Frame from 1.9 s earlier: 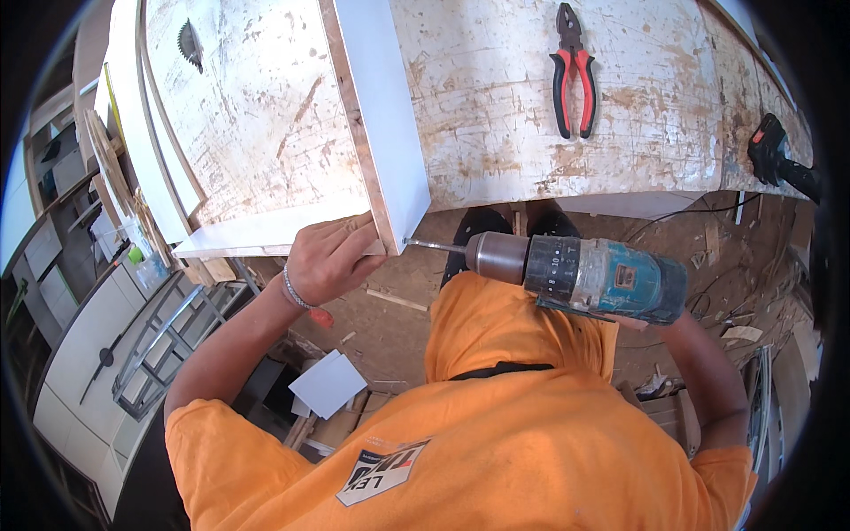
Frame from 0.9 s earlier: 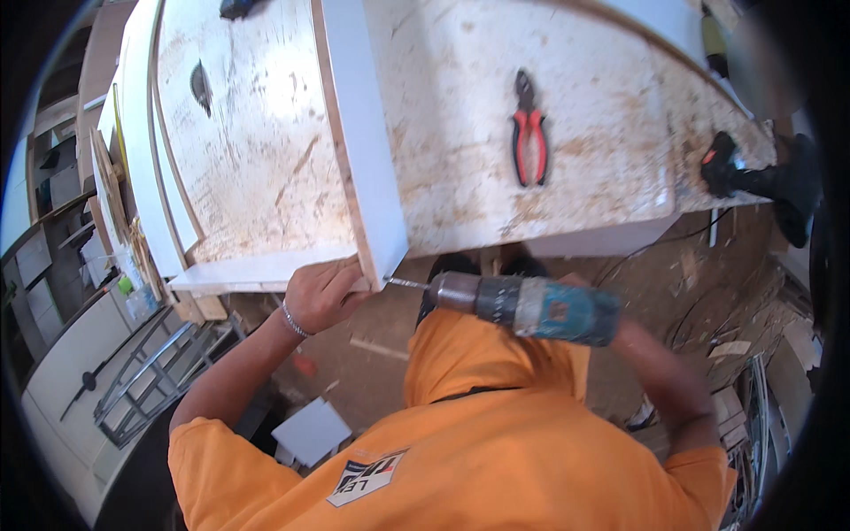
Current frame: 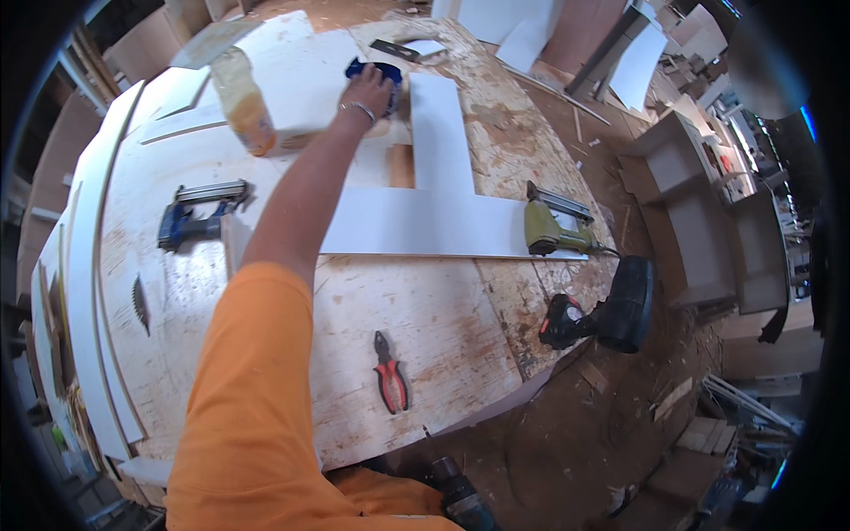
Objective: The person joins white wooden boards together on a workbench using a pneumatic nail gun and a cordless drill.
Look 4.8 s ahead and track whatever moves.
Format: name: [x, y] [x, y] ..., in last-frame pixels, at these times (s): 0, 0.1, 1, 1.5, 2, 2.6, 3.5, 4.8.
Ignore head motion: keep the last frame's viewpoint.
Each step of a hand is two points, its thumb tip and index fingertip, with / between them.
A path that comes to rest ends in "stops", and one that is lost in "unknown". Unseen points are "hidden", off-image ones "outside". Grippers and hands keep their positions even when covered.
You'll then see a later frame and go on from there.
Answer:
teal cordless drill: [462, 502] [459, 502] [480, 494] [488, 503] [517, 465] [482, 459] [446, 462] [441, 455]
L-shaped white board assembly: [234, 239] [234, 239] [234, 239] [234, 239] [234, 239] [234, 239] [234, 239] [257, 383]
dark blue can: [379, 88] [390, 89] [348, 163] [357, 165] [342, 194] hidden hidden hidden
small metal screw: hidden hidden hidden hidden [392, 246] [372, 442] [326, 459] [324, 457]
left hand: [384, 98]/[390, 85] [386, 98]/[386, 93] [349, 171]/[352, 170] [358, 160]/[356, 155] [395, 256]/[403, 245] [361, 446]/[371, 442] [330, 458]/[334, 452] [283, 492]/[287, 476]
right hand: [460, 485]/[461, 468] [460, 486]/[463, 469] [457, 500]/[461, 485] [463, 511]/[467, 498] [492, 491]/[492, 472] [477, 485]/[470, 480] [441, 487]/[435, 486] [437, 480]/[432, 481]

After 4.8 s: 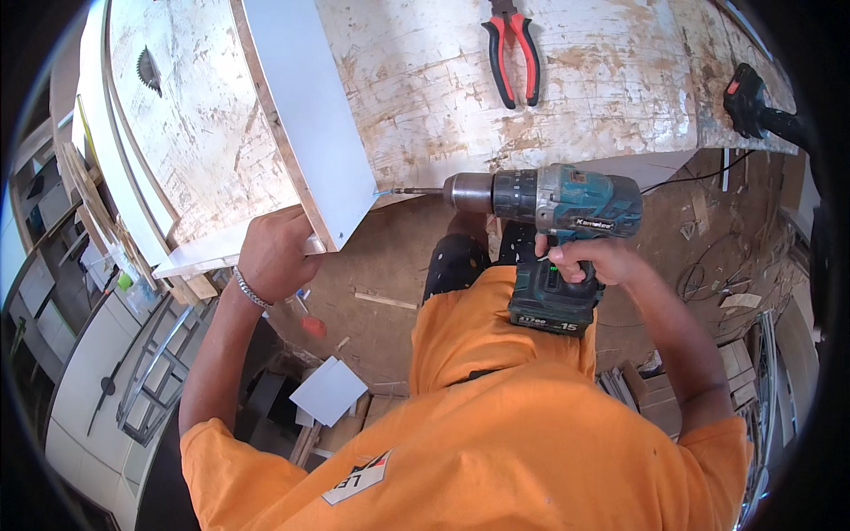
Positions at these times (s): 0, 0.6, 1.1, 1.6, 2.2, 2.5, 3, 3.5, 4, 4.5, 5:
right hand: [551, 254]/[539, 253] [556, 258]/[546, 257] [559, 259]/[545, 256] [556, 251]/[542, 247] [558, 245]/[545, 242] [559, 243]/[546, 244] stops

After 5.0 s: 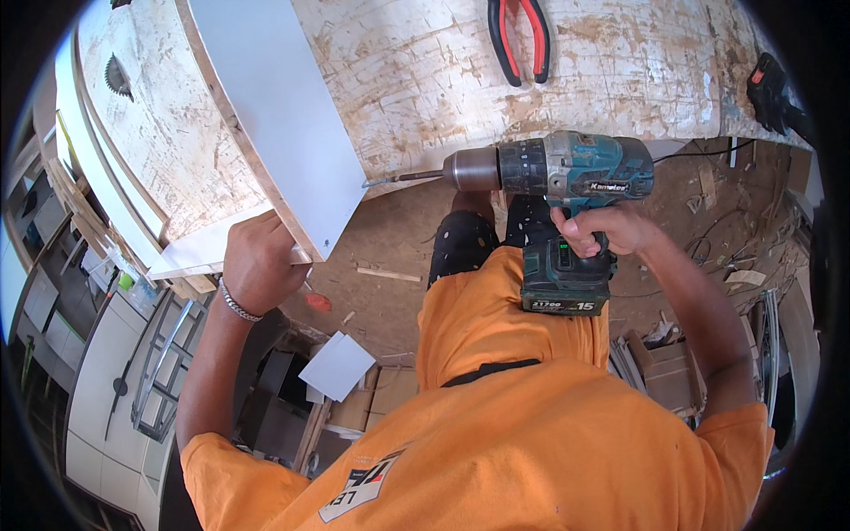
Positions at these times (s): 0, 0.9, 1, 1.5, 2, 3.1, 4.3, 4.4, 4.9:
teal cordless drill: [571, 182] [572, 181] [572, 181] [571, 181] [571, 176] [567, 178] [549, 187] stops
L-shaped white board assembly: [270, 104] [272, 105] [272, 105] [270, 105] [271, 106] [268, 108] [244, 95] [244, 92] [234, 85]
right hand: [567, 226]/[562, 231] [568, 231]/[560, 230] [568, 231]/[561, 231] [567, 230]/[563, 229] [568, 226]/[568, 229] [564, 227]/[555, 229] [547, 232]/[547, 235] [546, 233]/[544, 234] [538, 237]/[534, 239]

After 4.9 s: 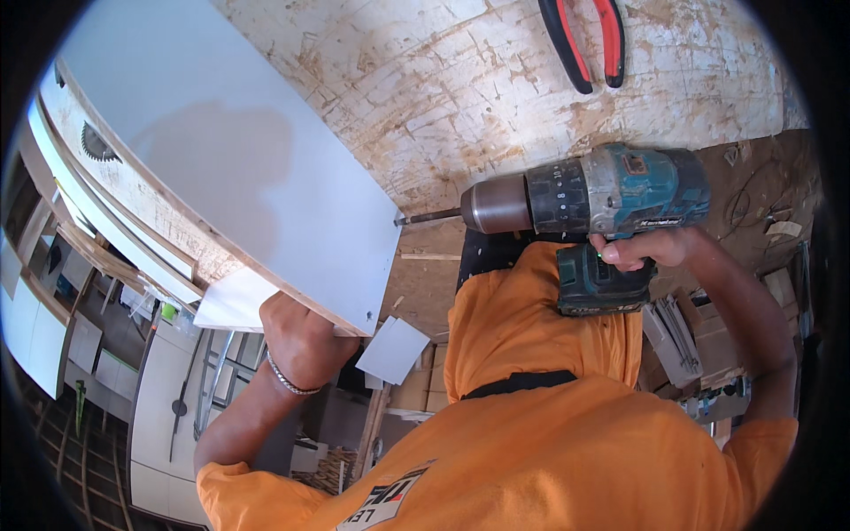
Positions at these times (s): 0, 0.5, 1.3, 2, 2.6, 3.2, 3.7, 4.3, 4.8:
teal cordless drill: [607, 200] [601, 187] [588, 232] [584, 226] [677, 379] hidden hidden hidden hidden
L-shaped white board assembly: [219, 133] [219, 149] [250, 190] [243, 186] [188, 161] outside [212, 512] [215, 362] [197, 318]
small metal screw: [400, 222] [397, 220] [413, 251] [412, 253] hidden hidden hidden hidden hidden
left hand: [352, 312]/[351, 296] [353, 311]/[345, 286] [367, 329]/[367, 312] [363, 330]/[366, 310] [389, 298]/[358, 285] [253, 437]/[200, 419] outside/[143, 522] [182, 277]/[172, 241] [190, 257]/[198, 239]
right hand: [603, 256]/[596, 253] [600, 230]/[587, 218] [591, 273]/[587, 260] [588, 274]/[576, 252] [666, 323]/[655, 296] unknown

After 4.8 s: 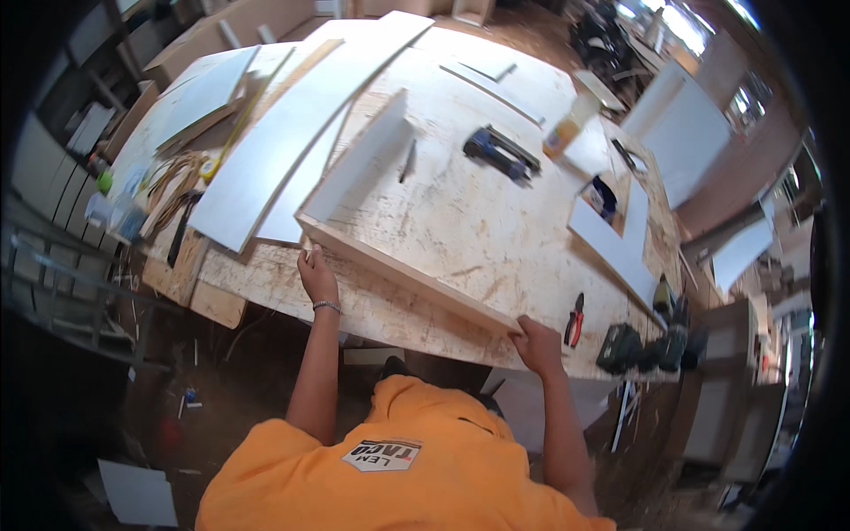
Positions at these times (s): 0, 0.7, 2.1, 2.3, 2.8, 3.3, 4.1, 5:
L-shaped white board assembly: [409, 279] [489, 312] [491, 293] [491, 293] [491, 293] [437, 306] [418, 278] [440, 267]
white rectangular board: [636, 216] [636, 216] [598, 295] [596, 307] [583, 345] [618, 295] [600, 310] [537, 275]
left hand: [312, 247]/[305, 249] [389, 251]/[350, 228] [576, 237]/[560, 241] [583, 221]/[571, 219] [583, 321]/[578, 289] [522, 363]/[520, 357] [389, 226]/[351, 222] [507, 368]/[498, 325]
right hand: [510, 336]/[521, 330] [604, 281]/[594, 282] [571, 329]/[562, 325] [563, 357]/[557, 354] [545, 413]/[542, 407] [646, 340]/[639, 350] [623, 384]/[621, 376] [468, 359]/[487, 340]

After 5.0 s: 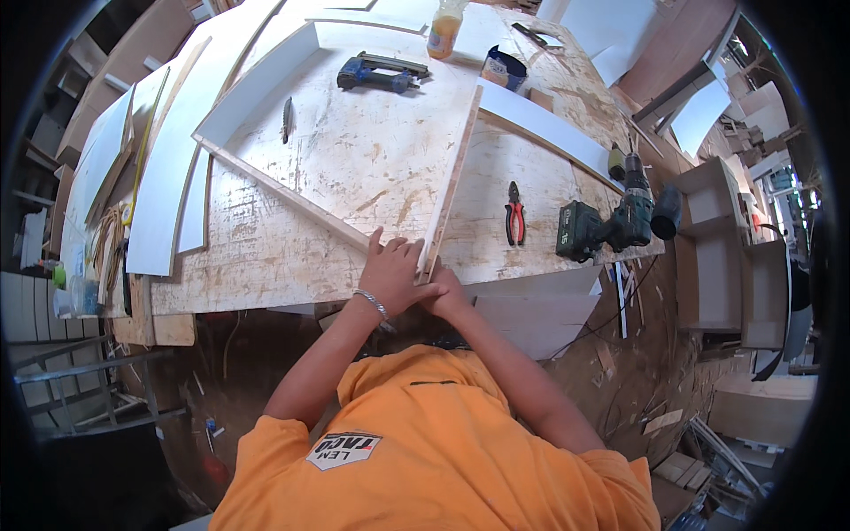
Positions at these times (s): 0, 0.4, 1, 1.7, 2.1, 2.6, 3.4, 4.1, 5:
L-shaped white board assembly: [303, 206] [311, 204] [306, 211] [304, 212] [294, 220] [300, 224] [310, 218] [322, 218] [313, 223]
white rectangular board: [452, 179] [456, 171] [469, 187] [479, 197] [468, 196] [466, 186] [474, 189] [462, 195] [459, 193]
left hand: [442, 288]/[419, 245] [425, 281]/[416, 268] [421, 303]/[418, 261] [419, 277]/[416, 255] [413, 272]/[413, 250] [415, 269]/[413, 252] [415, 277]/[407, 254] [426, 278]/[411, 253] [418, 275]/[412, 251]
right hand: [410, 290]/[427, 264] [448, 179]/[457, 166] [462, 175]/[469, 175] [475, 176]/[478, 173] [442, 254]/[426, 241] [445, 251]/[436, 254] [443, 258]/[432, 254] [433, 274]/[428, 258] [425, 276]/[427, 261]

